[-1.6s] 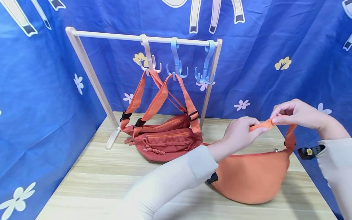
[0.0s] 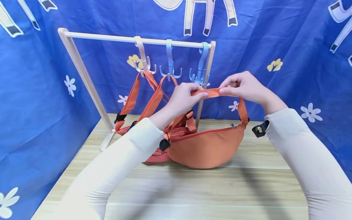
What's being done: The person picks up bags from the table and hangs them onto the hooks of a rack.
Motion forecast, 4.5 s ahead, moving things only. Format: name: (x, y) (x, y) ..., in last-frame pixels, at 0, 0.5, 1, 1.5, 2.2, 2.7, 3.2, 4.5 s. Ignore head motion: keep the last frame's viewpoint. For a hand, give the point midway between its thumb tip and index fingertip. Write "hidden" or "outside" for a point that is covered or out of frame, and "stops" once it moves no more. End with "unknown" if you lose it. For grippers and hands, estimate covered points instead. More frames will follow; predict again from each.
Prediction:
orange crescent waist bag: (205, 147) (200, 148) (195, 148) (193, 146) (191, 147) (190, 148) (188, 149) (186, 149)
left hand: (199, 94) (185, 79) (178, 68) (180, 68) (179, 67) (180, 74) (181, 80) (167, 90)
right hand: (211, 90) (198, 77) (191, 67) (191, 68) (190, 67) (191, 74) (191, 79) (201, 90)

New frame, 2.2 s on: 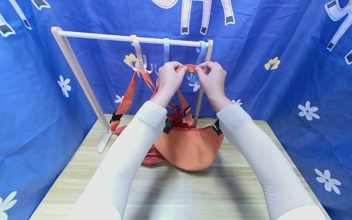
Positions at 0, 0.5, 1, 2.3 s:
left hand: (176, 66) (177, 73) (178, 79) (164, 89)
right hand: (188, 66) (188, 73) (188, 79) (199, 89)

